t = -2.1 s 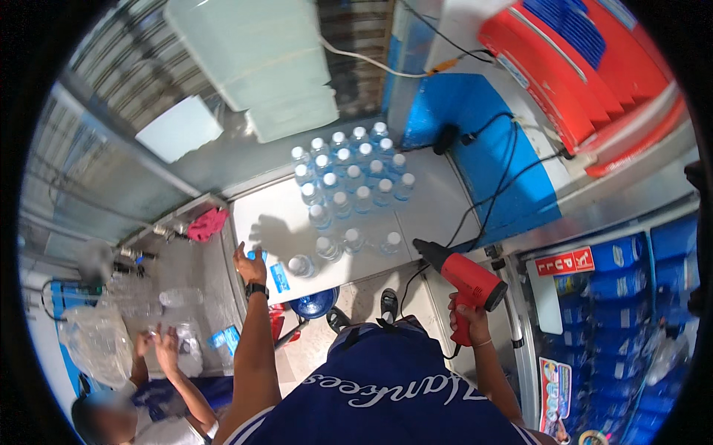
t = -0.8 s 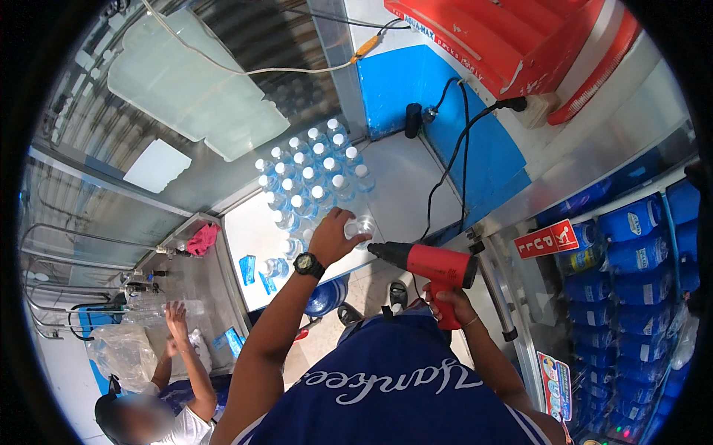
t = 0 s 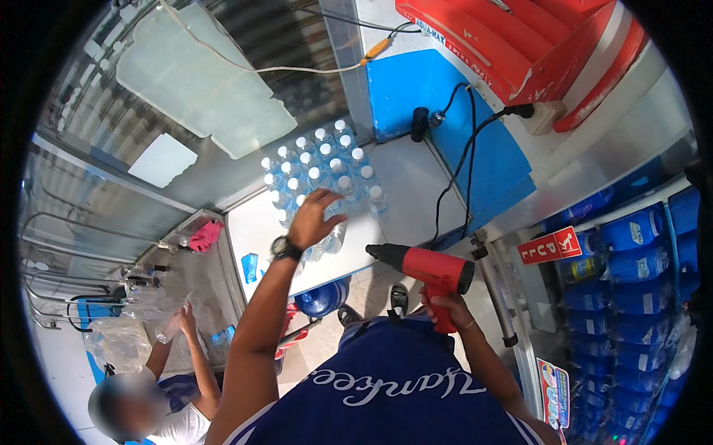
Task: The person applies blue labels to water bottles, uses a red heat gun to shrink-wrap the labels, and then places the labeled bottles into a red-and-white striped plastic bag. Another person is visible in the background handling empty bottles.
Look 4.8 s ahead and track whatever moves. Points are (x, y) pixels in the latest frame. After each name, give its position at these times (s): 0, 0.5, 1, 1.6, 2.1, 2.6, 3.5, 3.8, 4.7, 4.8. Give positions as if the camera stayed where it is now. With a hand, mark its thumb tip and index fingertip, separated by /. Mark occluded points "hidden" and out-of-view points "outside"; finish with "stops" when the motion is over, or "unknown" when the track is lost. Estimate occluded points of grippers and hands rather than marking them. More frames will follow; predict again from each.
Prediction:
red heat gun: (432, 270) (413, 262) (420, 269) (406, 265) (388, 265) (395, 272) (376, 270) (374, 272) (397, 282) (398, 274)
white-capped water bottle: (334, 237) (333, 238) (347, 232) (356, 208) stops
white-capped water bottle: hidden hidden hidden (298, 247) (308, 252) (319, 246) (335, 218) stops
white-capped water bottle: (280, 267) (280, 267) (280, 267) (280, 267) hidden hidden (285, 270) (296, 263) (317, 226) (316, 228)
left hand: (343, 218)/(343, 197) (335, 242)/(325, 228) (349, 237)/(347, 220) (299, 252)/(297, 235) (306, 253)/(306, 242) (319, 248)/(316, 233) (280, 274)/(280, 261) (294, 265)/(293, 254) (325, 229)/(315, 215) (327, 231)/(313, 211)
right hand: (434, 298)/(423, 289) (417, 289)/(406, 282) (421, 297)/(412, 289) (411, 293)/(401, 285) (399, 292)/(389, 285) (402, 299)/(393, 291) (388, 297)/(377, 289) (388, 298)/(378, 291) (407, 307)/(409, 300) (409, 299)/(413, 288)

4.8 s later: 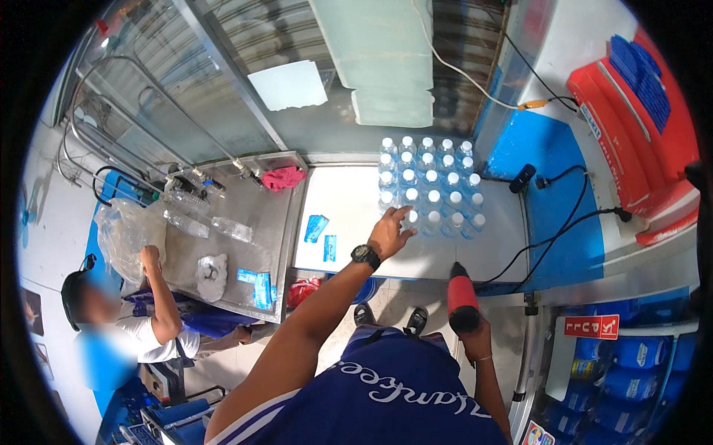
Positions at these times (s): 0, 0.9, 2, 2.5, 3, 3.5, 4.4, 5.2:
red heat gun: (462, 298) (491, 247) stops
single blue label: (330, 248) (330, 248) (365, 270) (373, 278) (382, 288) (425, 283) (428, 287) (421, 289)
left hand: (413, 231)/(409, 208) (332, 275)/(322, 263) (356, 275)/(358, 265) (364, 276)/(363, 271) (372, 291)/(365, 283) (341, 290)/(340, 290) (346, 298)/(346, 295) (350, 294)/(350, 293)
right hand: (453, 325)/(460, 317) (466, 276)/(474, 263) (361, 268)/(364, 269) (373, 274)/(376, 269) (389, 285)/(389, 283) (427, 286)/(428, 283) (429, 291)/(432, 286) (421, 294)/(426, 290)

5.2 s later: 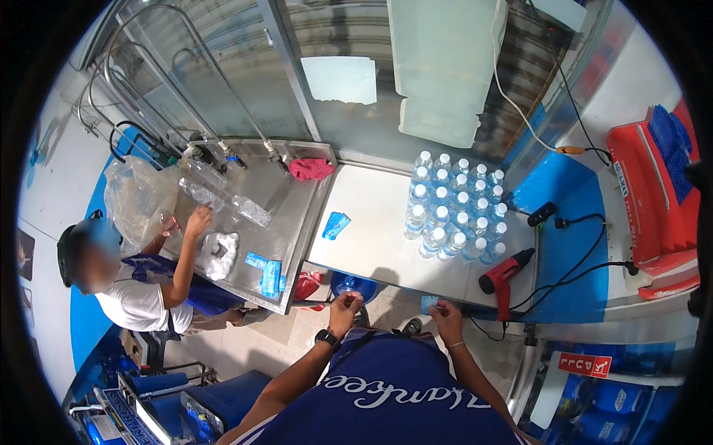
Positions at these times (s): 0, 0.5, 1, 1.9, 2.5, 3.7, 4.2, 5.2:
red heat gun: (502, 275) (502, 275) (502, 275) (502, 275) (502, 275) (502, 275) (502, 275) (461, 318)
white-capped water bottle: hidden hidden hidden hidden (265, 233) (427, 272) (403, 259) (404, 260)
single blue label: (429, 304) (421, 299) (422, 304) (424, 294) (424, 294) (418, 273) hidden hidden
left hand: (360, 297)/(359, 296) (351, 288)/(351, 287) (359, 287)/(359, 286) (357, 281)/(356, 279) (278, 239)/(251, 239) (424, 285)/(416, 248) (406, 277)/(397, 249) (394, 262)/(408, 258)
right hand: (429, 308)/(433, 305) (421, 304)/(425, 301) (420, 309)/(425, 306) (423, 298)/(429, 295) (424, 300)/(429, 296) (410, 282)/(440, 257) (492, 297)/(514, 285) (447, 341)/(442, 334)

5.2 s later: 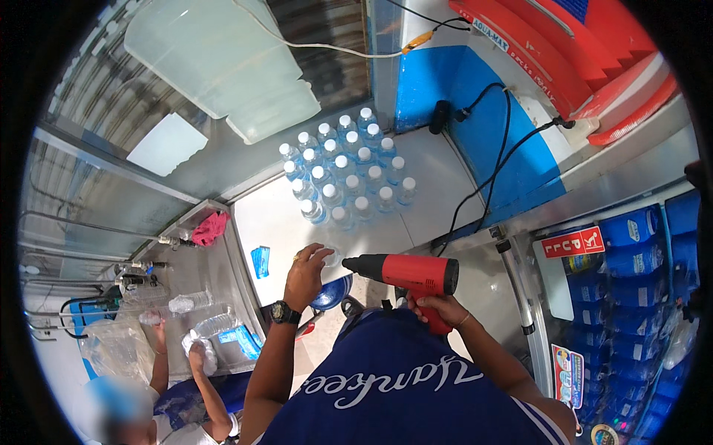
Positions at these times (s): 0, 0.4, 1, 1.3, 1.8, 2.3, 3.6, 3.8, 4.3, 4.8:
red heat gun: (414, 275) (414, 273) (409, 277) (413, 278) (429, 275) (435, 202) (440, 190) stops
white-capped water bottle: (330, 256) (330, 257) (328, 258) (326, 248) (325, 229) stops
red-and-white striped plastic bag: (282, 322) (282, 322) (282, 322) (282, 322) (282, 322) (282, 322) (282, 322) (312, 351) (343, 304) (330, 299)
left hand: (321, 264)/(331, 252) (325, 262)/(330, 251) (329, 263)/(331, 245) (330, 254)/(326, 238) (326, 233)/(321, 220) (346, 305)/(335, 293) (285, 356)/(281, 356) (328, 356)/(326, 355) (335, 306)/(336, 292) (275, 287)/(284, 270)
right hand: (418, 302)/(410, 297) (417, 298)/(410, 293) (415, 301)/(407, 296) (418, 303)/(409, 296) (422, 304)/(423, 289) (437, 220)/(444, 205) (422, 355)/(426, 350) (377, 349)/(381, 339) (380, 299)/(369, 292) (391, 312)/(387, 294)

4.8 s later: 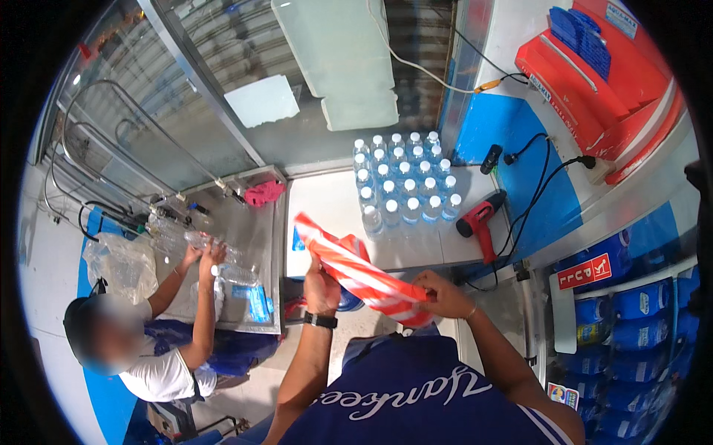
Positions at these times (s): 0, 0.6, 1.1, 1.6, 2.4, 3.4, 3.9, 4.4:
red-and-white striped plastic bag: (362, 275) (381, 277) (340, 297) (360, 310) (373, 337) (359, 340) (311, 290) (322, 256)
left hand: (314, 252)/(327, 242) (360, 285)/(368, 293) (356, 319)/(352, 323) (355, 308)/(360, 313) (367, 336)/(360, 314) (334, 368)/(336, 359) (245, 267)/(254, 260) (254, 288)/(258, 276)
right hand: (413, 303)/(413, 286) (411, 252)/(392, 246) (367, 317)/(368, 314) (370, 324)/(397, 301) (377, 316)/(379, 313) (404, 355)/(404, 345) (365, 278)/(362, 259) (397, 203)/(393, 193)

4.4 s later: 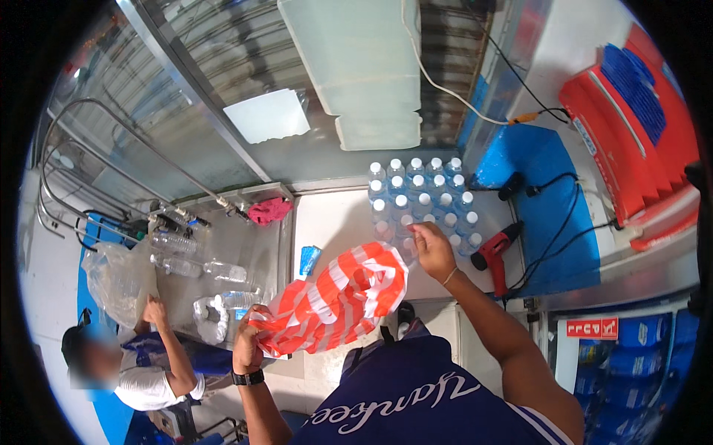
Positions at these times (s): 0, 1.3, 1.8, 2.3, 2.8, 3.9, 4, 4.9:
white-capped water bottle: (383, 231) (383, 231) (383, 231) (383, 231) (384, 251) (298, 294) (310, 297) hidden
small stack of blue labels: (309, 260) (318, 258) (275, 328) hidden hidden hidden hidden hidden
red-and-white striped plastic bag: (334, 300) (380, 291) (367, 284) (339, 292) (339, 308) (327, 311) (325, 312) (326, 254)
left hand: (262, 329)/(265, 315) (320, 265)/(312, 262) (286, 331)/(272, 331) (311, 289)/(284, 263) (293, 299)/(278, 285) (281, 269)/(278, 262) (280, 269)/(278, 262) (281, 259)/(278, 257)
right hand: (414, 239)/(411, 227) (430, 339)/(427, 329) (413, 324)/(409, 314) (363, 327)/(357, 321) (372, 242)/(390, 221) (306, 304)/(314, 273) (311, 305)/(320, 278) (336, 233)/(342, 230)

